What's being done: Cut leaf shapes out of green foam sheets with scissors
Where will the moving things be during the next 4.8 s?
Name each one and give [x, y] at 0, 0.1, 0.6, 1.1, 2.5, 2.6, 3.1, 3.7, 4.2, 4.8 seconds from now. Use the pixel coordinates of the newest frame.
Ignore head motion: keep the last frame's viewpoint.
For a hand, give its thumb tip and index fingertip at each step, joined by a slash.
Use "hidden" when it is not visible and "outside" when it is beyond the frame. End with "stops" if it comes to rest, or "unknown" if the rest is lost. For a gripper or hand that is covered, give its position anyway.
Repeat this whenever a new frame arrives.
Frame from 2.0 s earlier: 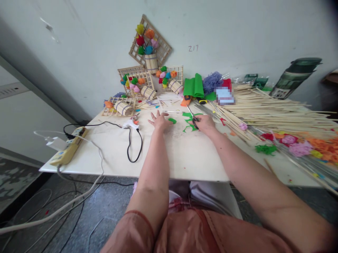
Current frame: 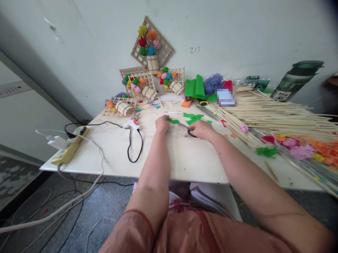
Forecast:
black-handled scissors: [187, 129] [188, 129] [190, 125] [200, 116] [205, 115] [205, 114] [208, 112] [205, 109] [202, 111] [198, 117]
small green leaf cutout: [171, 120] [170, 120] hidden hidden [162, 120] stops
green foam sheet piece: [187, 115] [187, 115] [187, 115] [187, 115] [187, 115] [187, 115] [198, 115] [195, 117] [191, 118] [186, 112]
left hand: [167, 123]/[170, 117] [166, 123]/[169, 117] [178, 121]/[180, 117] [172, 118]/[172, 116] [189, 115]/[187, 118] [190, 115]/[187, 117] [192, 117]/[188, 119] [192, 110]/[191, 115] [197, 116]/[192, 120] [187, 111]/[186, 113]
right hand: [186, 133]/[189, 131] [186, 133]/[189, 131] [188, 128]/[190, 125] [196, 119]/[200, 116] [198, 114]/[199, 114] [198, 114]/[199, 113] [200, 116]/[204, 111] [197, 115]/[200, 109] [194, 114]/[197, 111] [191, 115]/[195, 121]

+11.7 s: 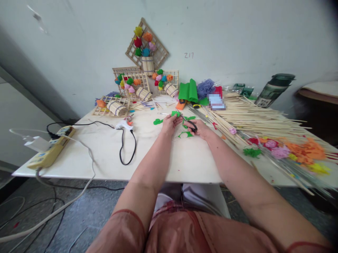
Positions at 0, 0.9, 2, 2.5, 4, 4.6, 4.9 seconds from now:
left hand: [178, 114]/[177, 115] [178, 114]/[177, 115] [171, 111]/[176, 113] [178, 113]/[175, 116] stops

